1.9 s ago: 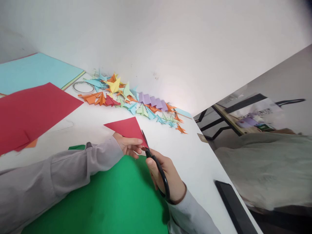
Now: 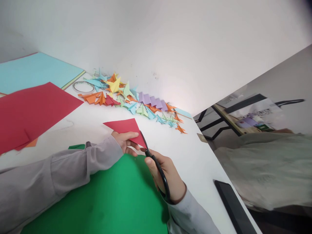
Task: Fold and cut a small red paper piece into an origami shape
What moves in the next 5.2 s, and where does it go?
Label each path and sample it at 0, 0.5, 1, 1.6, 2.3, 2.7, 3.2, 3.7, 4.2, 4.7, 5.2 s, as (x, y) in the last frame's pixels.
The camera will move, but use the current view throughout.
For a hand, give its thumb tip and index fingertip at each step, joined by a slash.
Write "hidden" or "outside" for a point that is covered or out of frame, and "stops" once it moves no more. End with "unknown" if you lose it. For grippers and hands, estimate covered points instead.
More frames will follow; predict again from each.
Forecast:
small red paper piece: (128, 128) (127, 127) (127, 127) (131, 132) (139, 136) (131, 125) (133, 126) (135, 131) stops
black-handled scissors: (156, 163) (156, 163) (158, 160) (159, 154) (158, 158) (157, 158) (158, 161) stops
left hand: (139, 134)/(139, 137) (138, 134)/(138, 136) (138, 134)/(139, 135) (147, 141)/(142, 146) (142, 129)/(136, 135) (136, 129)/(137, 130) (141, 132)/(141, 135) (145, 137)/(142, 144) stops
right hand: (144, 157)/(136, 151) (144, 156)/(136, 152) (149, 149)/(142, 146) (145, 151)/(150, 138) (144, 158)/(150, 140) (150, 156)/(147, 141) (145, 152)/(139, 149) (143, 153)/(138, 150) (143, 152)/(138, 151) (145, 151)/(138, 149) (144, 153)/(138, 148)

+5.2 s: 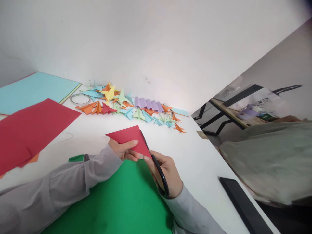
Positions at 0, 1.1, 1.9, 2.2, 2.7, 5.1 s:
small red paper piece: (131, 136) (131, 136) (137, 144) (137, 140) (140, 145) (140, 145)
black-handled scissors: (156, 164) (156, 158) (161, 159) (163, 157) (162, 164) (162, 164)
left hand: (141, 140)/(139, 149) (140, 141)/(137, 146) (139, 137)/(136, 147) (137, 134)/(136, 143) (142, 138)/(140, 148) (140, 139)/(140, 150)
right hand: (142, 158)/(136, 153) (147, 151)/(144, 146) (145, 156)/(147, 147) (155, 147)/(146, 146) (148, 156)/(140, 154) (144, 158)/(138, 153)

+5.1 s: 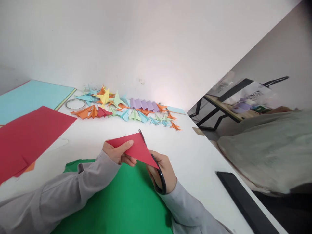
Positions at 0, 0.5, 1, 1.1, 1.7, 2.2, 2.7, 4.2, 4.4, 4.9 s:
small red paper piece: (136, 147) (136, 147) (121, 133) (120, 131) (119, 131) (121, 132) (123, 133) (135, 136) (127, 141) (129, 139)
black-handled scissors: (156, 164) (155, 162) (152, 162) (152, 161) (171, 150) (176, 153) stops
left hand: (136, 141)/(136, 151) (136, 141)/(135, 149) (118, 130)/(118, 135) (116, 129)/(116, 132) (115, 129)/(115, 131) (116, 129)/(118, 131) (118, 130)/(119, 132) (124, 132)/(122, 126) (120, 133)/(121, 128) (124, 132)/(119, 126)
right hand: (140, 159)/(135, 155) (140, 158)/(138, 159) (148, 145)/(134, 161) (147, 147)/(134, 158) (170, 152)/(169, 144) (131, 149)/(129, 136) (139, 170)/(154, 183) (143, 132)/(132, 142) (136, 138)/(131, 138) (134, 138)/(132, 142)

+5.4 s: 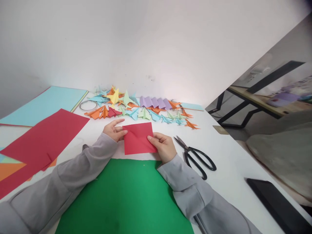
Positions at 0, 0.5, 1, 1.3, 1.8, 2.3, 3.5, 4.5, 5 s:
left hand: (132, 131)/(124, 119) (129, 127)/(120, 115) (133, 141)/(134, 136) (131, 137)/(130, 134) (135, 141)/(133, 136) (138, 137)/(134, 135) (138, 131)/(134, 133) stops
right hand: (146, 137)/(145, 136) (147, 140)/(142, 133) (148, 140)/(142, 134) (150, 143)/(142, 135) (141, 145)/(140, 139) (145, 136)/(148, 132) stops

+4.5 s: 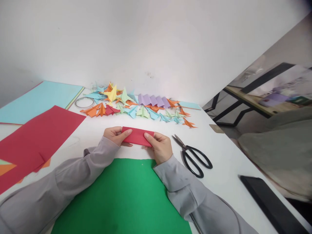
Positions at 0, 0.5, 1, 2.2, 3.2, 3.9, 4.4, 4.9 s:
small red paper piece: (137, 136) (137, 136) (138, 137) (135, 143) stops
left hand: (135, 129)/(132, 131) (135, 129)/(132, 131) (135, 130)/(130, 133) (133, 149)/(136, 144) (133, 148)/(135, 145) (134, 150)/(136, 145) stops
right hand: (144, 133)/(144, 138) (144, 133)/(144, 139) (144, 133)/(146, 141) (140, 139)/(143, 149) (139, 139)/(145, 149) (144, 151)/(143, 143) (144, 151)/(142, 144) (148, 147)/(146, 143)

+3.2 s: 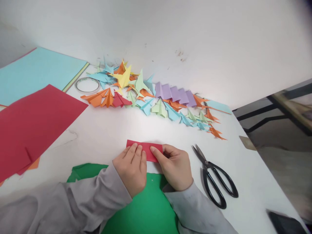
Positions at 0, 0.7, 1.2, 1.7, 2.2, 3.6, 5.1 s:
left hand: (142, 158)/(145, 152) (143, 161)/(146, 153) (141, 162)/(146, 153) (141, 162)/(146, 153) (142, 162)/(147, 154) (141, 162)/(146, 154) (142, 178)/(142, 153)
right hand: (151, 147)/(156, 159) (156, 164)/(156, 154) (156, 163)/(154, 153) (162, 158)/(159, 152) (161, 157)/(156, 152) (161, 154)/(155, 148) (141, 169)/(144, 155)

